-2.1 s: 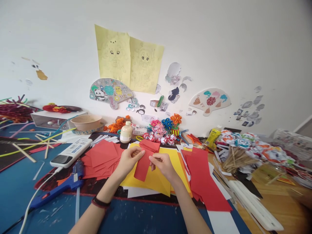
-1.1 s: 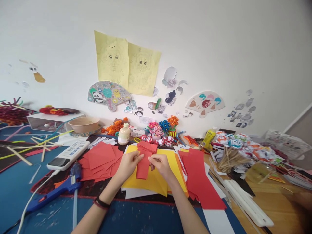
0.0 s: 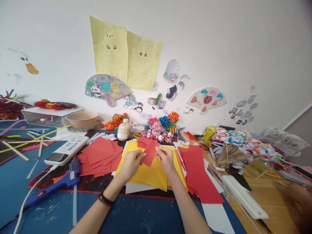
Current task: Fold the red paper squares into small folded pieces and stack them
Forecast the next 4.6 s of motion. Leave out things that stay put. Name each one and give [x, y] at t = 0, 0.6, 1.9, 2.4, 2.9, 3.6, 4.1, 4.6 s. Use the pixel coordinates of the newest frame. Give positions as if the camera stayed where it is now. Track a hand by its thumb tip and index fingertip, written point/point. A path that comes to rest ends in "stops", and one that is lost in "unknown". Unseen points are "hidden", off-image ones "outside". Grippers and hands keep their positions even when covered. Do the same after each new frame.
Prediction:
red paper square: [150, 153] [148, 165] [147, 154] [150, 171] [129, 149] [144, 153] [145, 153] [148, 151]
left hand: [146, 154]/[142, 163] [146, 156]/[142, 163] [139, 147]/[139, 152] [146, 154]/[145, 161] [120, 142]/[122, 144] [139, 145]/[140, 148] [141, 147]/[141, 146] [141, 149]/[140, 143]
right hand: [158, 148]/[158, 157] [152, 153]/[153, 158] [156, 150]/[155, 154] [150, 156]/[153, 163] [151, 156]/[149, 158] [143, 161]/[144, 147] [150, 152]/[146, 147] [157, 147]/[158, 139]

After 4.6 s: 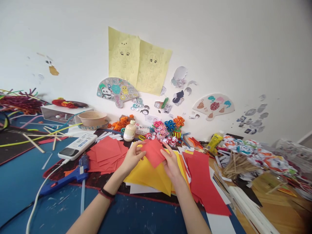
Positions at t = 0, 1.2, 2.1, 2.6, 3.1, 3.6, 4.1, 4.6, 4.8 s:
red paper square: [154, 153] [155, 156] [151, 168] [165, 159] [152, 160] [151, 172] [151, 151] [157, 153] [157, 154]
left hand: [147, 150]/[147, 144] [155, 161]/[156, 147] [153, 157]/[152, 161] [150, 162]/[152, 165] [147, 150]/[144, 157] [148, 154]/[145, 159] [145, 147]/[144, 150] [153, 154]/[154, 151] [154, 156]/[155, 151]
right hand: [163, 149]/[164, 141] [160, 153]/[165, 142] [156, 154]/[156, 159] [173, 148]/[173, 153] [159, 155]/[159, 158] [154, 162]/[154, 167] [152, 160]/[151, 150] [156, 156]/[154, 147] [156, 156]/[153, 149]

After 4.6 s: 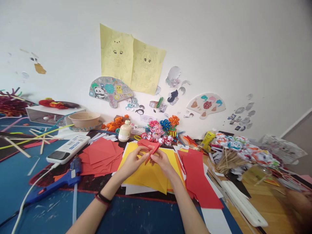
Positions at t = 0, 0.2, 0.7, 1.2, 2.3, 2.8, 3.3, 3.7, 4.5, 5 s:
red paper square: [153, 152] [153, 153] [149, 161] [144, 174] [143, 170] [144, 170] [147, 160] [145, 159] stops
left hand: [149, 154]/[149, 151] [149, 156]/[150, 151] [145, 158]/[145, 158] [146, 156]/[146, 159] [145, 154]/[143, 156] [143, 154]/[142, 157] [144, 153]/[142, 154] [140, 153]/[139, 156] [139, 152]/[139, 153] [137, 150]/[138, 152]
right hand: [152, 155]/[150, 147] [152, 156]/[148, 149] [155, 153]/[152, 152] [150, 157]/[147, 160] [151, 156]/[149, 157] [150, 158]/[152, 161] [154, 157]/[154, 148] [152, 157]/[149, 156] [151, 157]/[149, 155] [152, 156]/[149, 153]

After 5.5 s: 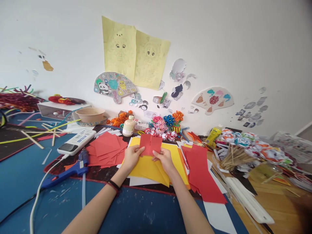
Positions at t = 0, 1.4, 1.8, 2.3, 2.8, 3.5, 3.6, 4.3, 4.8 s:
red paper square: [150, 145] [154, 146] [153, 147] [152, 149] [152, 150] [152, 147] [154, 149] [153, 151] [148, 143]
left hand: [145, 148]/[142, 154] [148, 149]/[148, 151] [148, 150]/[145, 152] [146, 150]/[143, 155] [146, 150]/[144, 155] [148, 148]/[144, 154] [148, 149]/[144, 154] [148, 150]/[145, 155] [145, 143]/[144, 150]

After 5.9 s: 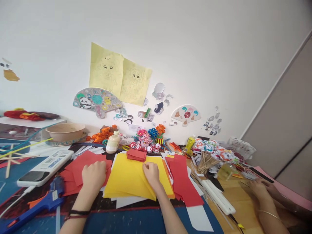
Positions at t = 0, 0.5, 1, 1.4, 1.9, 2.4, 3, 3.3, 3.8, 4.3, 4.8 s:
red paper square: [87, 164] [130, 161] [135, 168] [138, 162] [137, 171] [137, 170] [138, 171] [137, 172] [138, 173] [138, 176] [138, 173]
left hand: [105, 167]/[102, 171] [126, 154]/[125, 152] [131, 163]/[131, 157] [140, 167]/[142, 154] [138, 160]/[137, 156] [139, 161]/[138, 158] [140, 160]/[139, 158] [140, 160]/[139, 158] [139, 159]/[139, 159] [136, 158]/[134, 166] [137, 161]/[133, 171]
right hand: [145, 162]/[145, 171] [140, 163]/[137, 160] unknown

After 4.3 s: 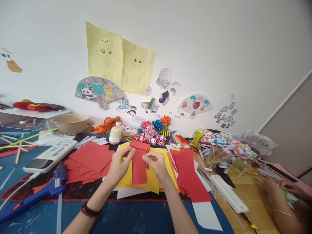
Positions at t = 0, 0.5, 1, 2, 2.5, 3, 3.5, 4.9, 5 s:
red paper square: [139, 168] [140, 165] [140, 162] [141, 160] [143, 174] [159, 158] [142, 161] [130, 163] [124, 155]
left hand: [136, 150]/[134, 158] [138, 153]/[134, 162] [139, 155]/[134, 164] [137, 158]/[135, 162] [143, 162]/[139, 169] [141, 159]/[138, 169] [135, 153]/[133, 160] [125, 149]/[126, 153] [117, 145]/[118, 147]
right hand: [144, 156]/[144, 160] [145, 155]/[144, 158] [147, 153]/[146, 155] [148, 153]/[148, 155] [144, 156]/[144, 158] [165, 150]/[164, 153] [151, 154]/[151, 157] [142, 163]/[142, 170] [144, 161]/[144, 168]

